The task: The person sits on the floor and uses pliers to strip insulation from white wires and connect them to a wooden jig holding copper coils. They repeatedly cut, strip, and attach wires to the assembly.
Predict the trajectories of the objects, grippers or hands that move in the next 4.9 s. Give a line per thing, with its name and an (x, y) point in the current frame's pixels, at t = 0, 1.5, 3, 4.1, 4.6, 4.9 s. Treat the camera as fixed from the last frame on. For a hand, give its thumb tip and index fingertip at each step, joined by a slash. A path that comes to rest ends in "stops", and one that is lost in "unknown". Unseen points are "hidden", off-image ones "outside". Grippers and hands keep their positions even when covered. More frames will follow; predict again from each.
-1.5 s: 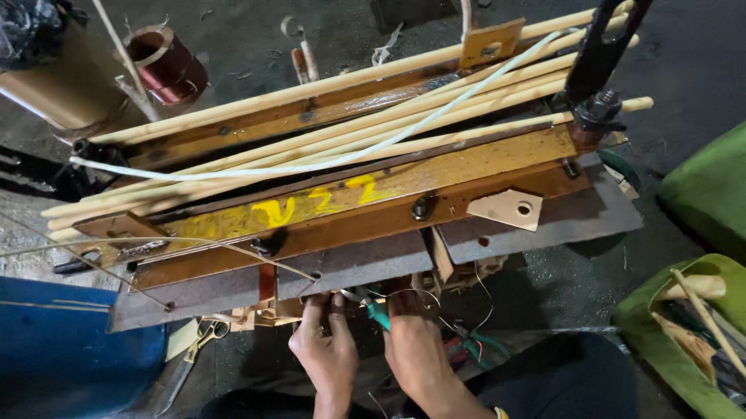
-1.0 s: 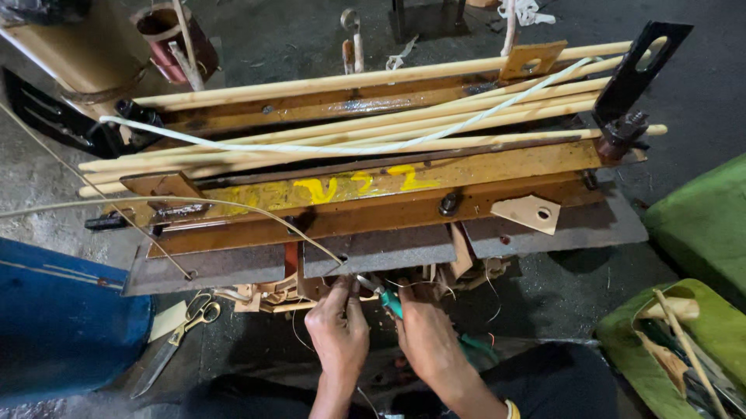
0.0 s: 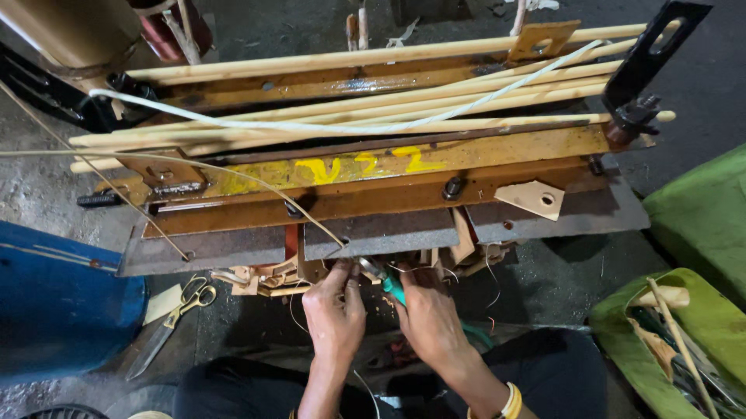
teal-handled wire cutters: (388, 280) (340, 387) stops
green-handled long-nose pliers: (476, 334) hidden (417, 276) (414, 287) (414, 285) (419, 288)
right hand: (395, 300)/(403, 270) (449, 342)/(457, 330) (419, 292)/(425, 283) (418, 306)/(425, 303) (421, 306)/(424, 277) (419, 303)/(425, 280)

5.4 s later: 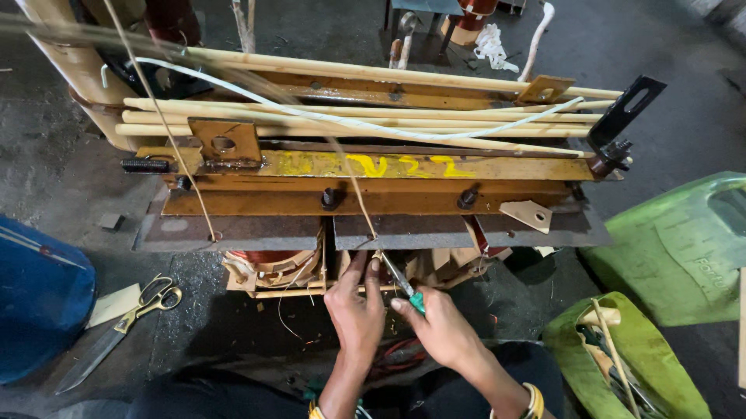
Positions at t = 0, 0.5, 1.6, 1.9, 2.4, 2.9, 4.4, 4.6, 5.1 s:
green-handled long-nose pliers: (410, 294) (405, 306) (401, 298) (403, 298) (413, 337) (439, 338) (453, 333) stops
left hand: (372, 265)/(366, 250) (368, 270)/(365, 249) (361, 275)/(365, 247) (365, 268)/(363, 251) (380, 263)/(369, 252) (358, 280)/(351, 240) (343, 330)/(345, 301) (345, 265)/(344, 239) (364, 214)/(357, 205)
right hand: (392, 304)/(408, 311) (408, 305)/(394, 325) (392, 300)/(390, 316) (399, 299)/(391, 320) (407, 357)/(404, 351) (443, 349)/(452, 347) (364, 410)/(361, 404) (380, 405)/(376, 392) (415, 321)/(417, 321)

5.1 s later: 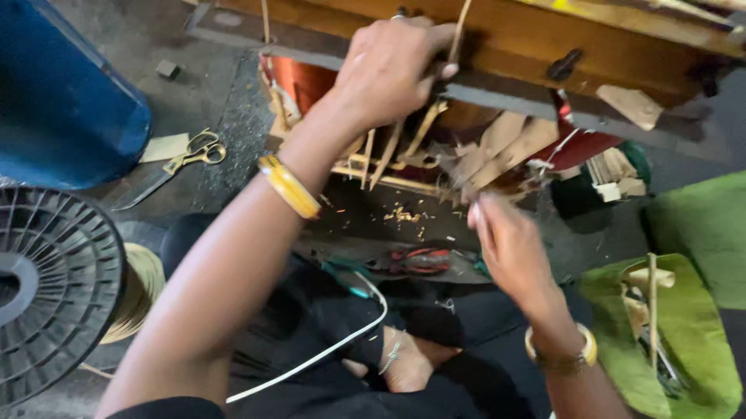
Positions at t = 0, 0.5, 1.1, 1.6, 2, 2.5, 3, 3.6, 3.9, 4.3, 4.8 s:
steel knife: (457, 180) (448, 129) (443, 117) (445, 125) (507, 143) (476, 123) (482, 148) (480, 187) (467, 199) (433, 252) (398, 266)
thin coil lead wire: hidden hidden hidden hidden hidden hidden hidden hidden (441, 179) (428, 197) (408, 200)
left hand: (451, 66)/(444, 53) (458, 61)/(450, 48) (457, 61)/(449, 56) (452, 66)/(443, 53) (459, 70)/(446, 59) (462, 76)/(451, 60) (459, 66)/(449, 44) (359, 203)/(366, 195) (415, 205)/(414, 187) (413, 234)/(426, 230) (352, 282)/(352, 278)
right hand: (474, 211)/(475, 213) (457, 143)/(477, 133) (469, 143)/(464, 132) (476, 150)/(472, 138) (479, 158)/(483, 137) (438, 127)/(447, 121) (447, 148)/(457, 135) (446, 185)/(441, 173) (438, 208)/(433, 207) (427, 266)/(432, 256) (405, 278)/(407, 254)

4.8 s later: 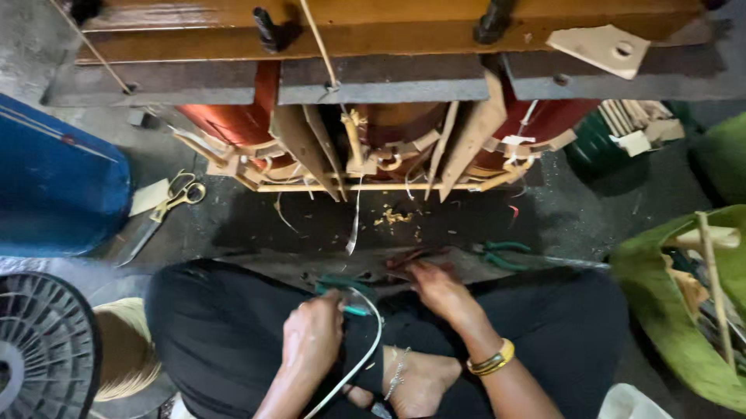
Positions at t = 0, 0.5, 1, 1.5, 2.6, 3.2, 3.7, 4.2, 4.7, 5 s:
teal-handled wire cutters: (345, 296) (345, 296) (345, 296) hidden (366, 307) (377, 312) (381, 316) stops
steel knife: (402, 275) hidden hidden hidden hidden hidden hidden hidden (377, 357) (377, 357)
long white insulation sleeve: (365, 360) (380, 317) (402, 308) (305, 336) (293, 391) (300, 404) (306, 411) outside outside outside
left hand: (339, 307)/(341, 301) (375, 349)/(382, 342) (390, 342)/(409, 330) (325, 333)/(342, 311) (337, 333)/(355, 289) (341, 347)/(358, 302) (347, 359)/(365, 304) (347, 367)/(368, 304) (365, 364)/(376, 326) (333, 263)/(332, 250)
right hand: (412, 287)/(409, 261) (407, 278)/(407, 258) (431, 273)/(441, 257) (348, 296)/(351, 288) (355, 321)/(344, 302) (365, 324)/(356, 308) (377, 331)/(359, 302) (368, 335)/(365, 315) (390, 283)/(379, 284) (394, 277)/(386, 269)

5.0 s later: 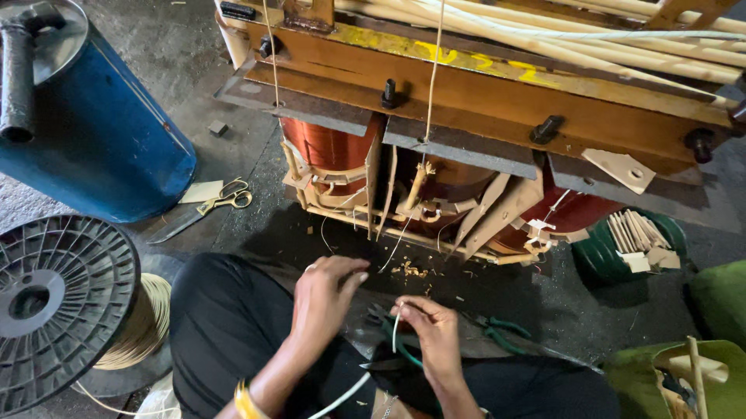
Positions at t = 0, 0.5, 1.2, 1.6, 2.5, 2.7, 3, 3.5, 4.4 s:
short white sleeve piece: (395, 329) (392, 326) (384, 330) (386, 329) (389, 318) (395, 321) (394, 328) (401, 308) (401, 272)
thin coil lead wire: (396, 244) (405, 249) (404, 246) (403, 244) (406, 236) (410, 230) (411, 228) (412, 229) (417, 216)
left hand: (360, 279)/(363, 267) (392, 289)/(397, 285) (394, 287)/(397, 284) (396, 287)/(400, 284) (409, 268)/(404, 266) (416, 259)/(413, 254) (412, 242)/(417, 246) (410, 247)/(414, 250) (413, 227)/(412, 226)
right hand: (404, 309)/(398, 301) (395, 316)/(392, 306) (392, 315)/(389, 307) (395, 311)/(391, 302) (400, 294)/(405, 283) (403, 299)/(409, 288) (401, 307)/(412, 296) (412, 283)/(420, 274) (419, 249)/(430, 239)

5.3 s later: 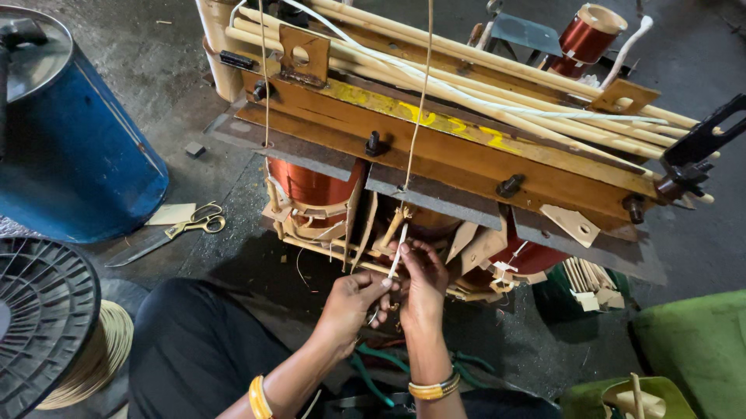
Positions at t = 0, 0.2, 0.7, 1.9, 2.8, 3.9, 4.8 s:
short white sleeve piece: (396, 254) (399, 252) (403, 238) hidden hidden hidden hidden
left hand: (388, 282)/(394, 291) (391, 282)/(399, 291) (390, 269)/(387, 271) (388, 273)/(386, 245) (386, 234)/(383, 211) (389, 218)/(377, 224) (397, 232)/(391, 215)
right hand: (405, 250)/(411, 245) (406, 247)/(408, 245) (402, 267)/(397, 252) (398, 220)/(402, 211) (407, 222)/(408, 214) (400, 223)/(405, 218) (409, 231)/(408, 226)

